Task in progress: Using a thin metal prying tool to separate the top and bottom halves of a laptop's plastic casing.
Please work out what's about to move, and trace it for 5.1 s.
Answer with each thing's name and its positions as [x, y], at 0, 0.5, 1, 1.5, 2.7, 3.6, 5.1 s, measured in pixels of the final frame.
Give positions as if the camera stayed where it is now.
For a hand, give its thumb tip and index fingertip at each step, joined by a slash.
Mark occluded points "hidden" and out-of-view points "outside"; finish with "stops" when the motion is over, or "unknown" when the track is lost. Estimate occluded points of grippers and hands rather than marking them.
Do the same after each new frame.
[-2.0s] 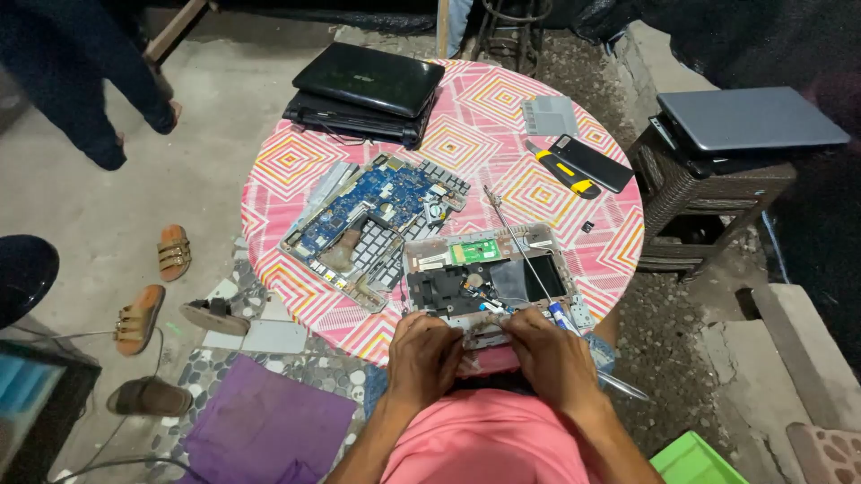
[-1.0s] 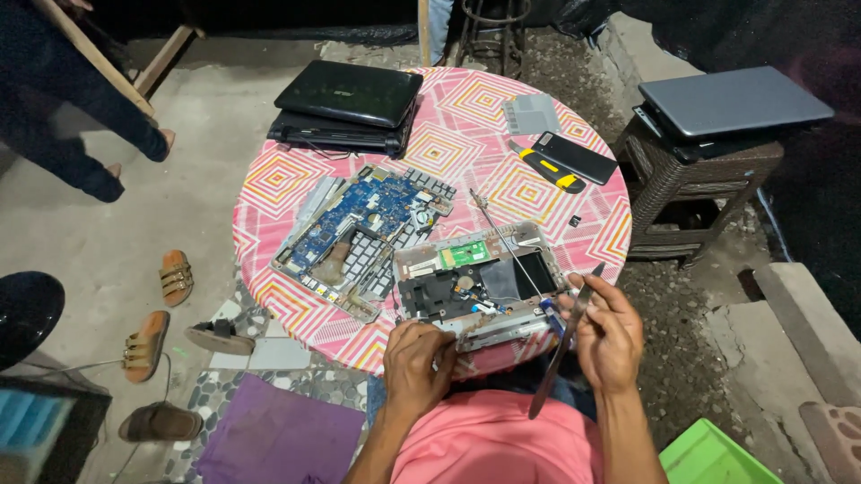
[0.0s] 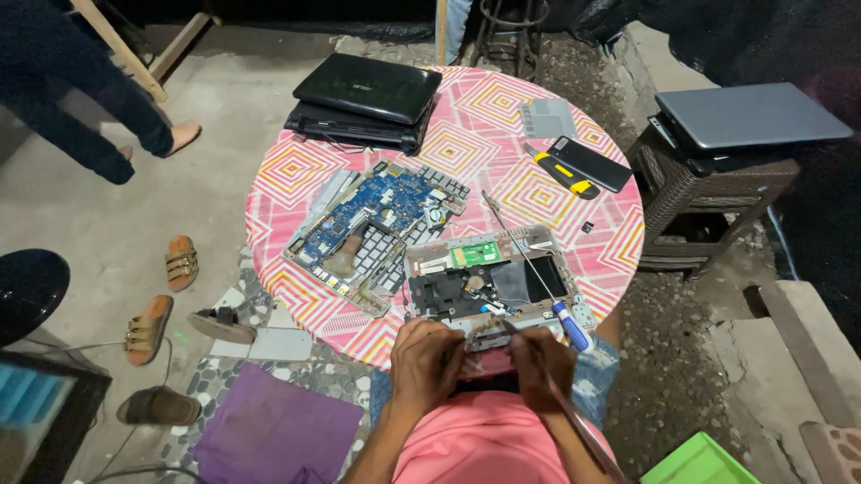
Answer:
silver metal table knife: [562, 401] [564, 389] [570, 394] [567, 391] [557, 403] [557, 396] [549, 390]
left hand: [460, 342]/[459, 339] [467, 362]/[466, 338] [449, 361]/[464, 342] [453, 361]/[463, 345] [454, 362]/[460, 347] [455, 365]/[462, 347] [452, 354]/[459, 348]
right hand: [519, 339]/[519, 342] [510, 332]/[505, 337] [522, 331]/[512, 318] [504, 332]/[500, 327] [497, 340]/[492, 330] [497, 333]/[492, 324] [491, 333]/[489, 326]

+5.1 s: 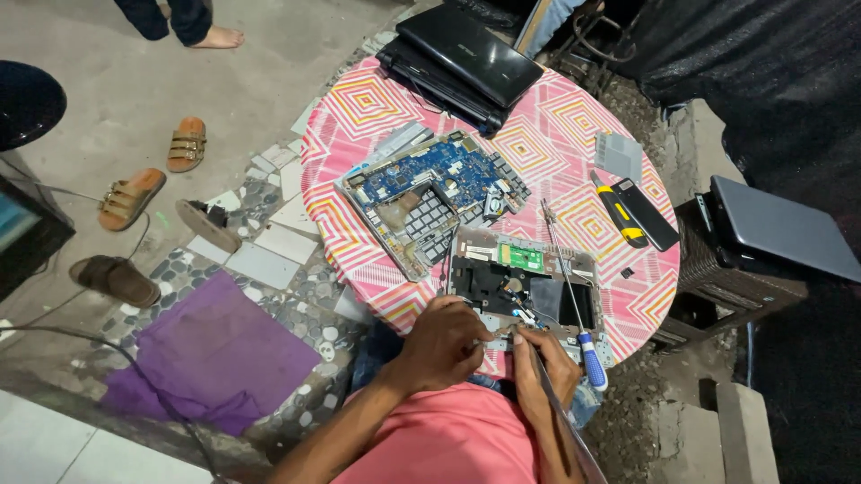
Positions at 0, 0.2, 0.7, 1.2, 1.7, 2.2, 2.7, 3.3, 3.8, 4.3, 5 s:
silver metal table knife: [561, 411] [567, 411] [570, 412] [550, 410] [552, 412] [549, 412] [551, 413] [548, 415] [556, 409] [547, 411] [540, 413]

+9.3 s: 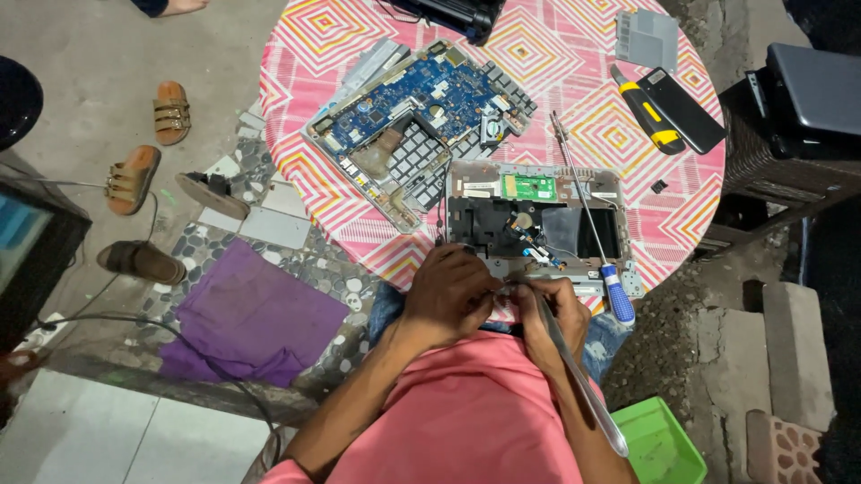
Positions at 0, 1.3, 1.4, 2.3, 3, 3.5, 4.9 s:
silver metal table knife: [573, 367] [570, 369] [571, 368] [573, 368] [570, 365] [568, 367] [591, 365]
right hand: [526, 292]/[533, 288] [520, 290]/[529, 286] [522, 291]/[531, 287] [521, 288]/[529, 286] [513, 289]/[522, 285] [521, 287]/[530, 284] [550, 283]/[551, 278]

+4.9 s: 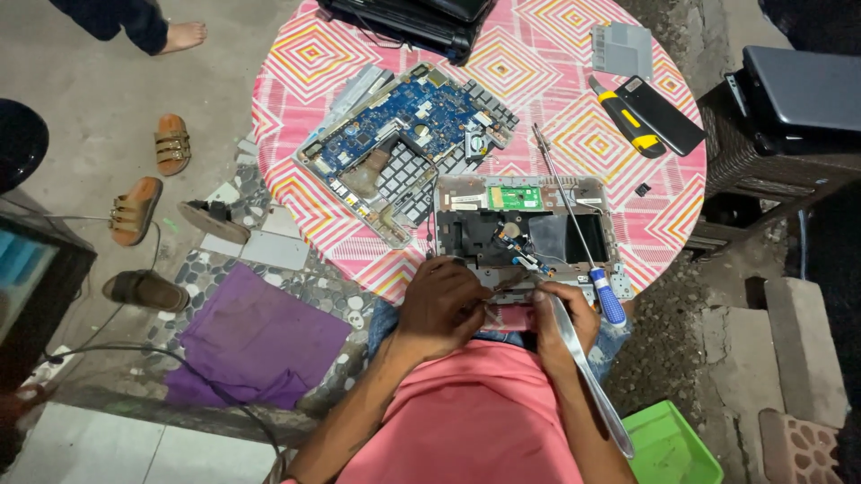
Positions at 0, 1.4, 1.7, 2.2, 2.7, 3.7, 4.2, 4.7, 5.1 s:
silver metal table knife: [585, 370] [554, 373] stops
right hand: [541, 291]/[542, 286] [512, 306]/[517, 290] [514, 301]/[519, 293] [512, 303]/[515, 298] [520, 296]/[525, 294] [515, 300]/[519, 296] stops

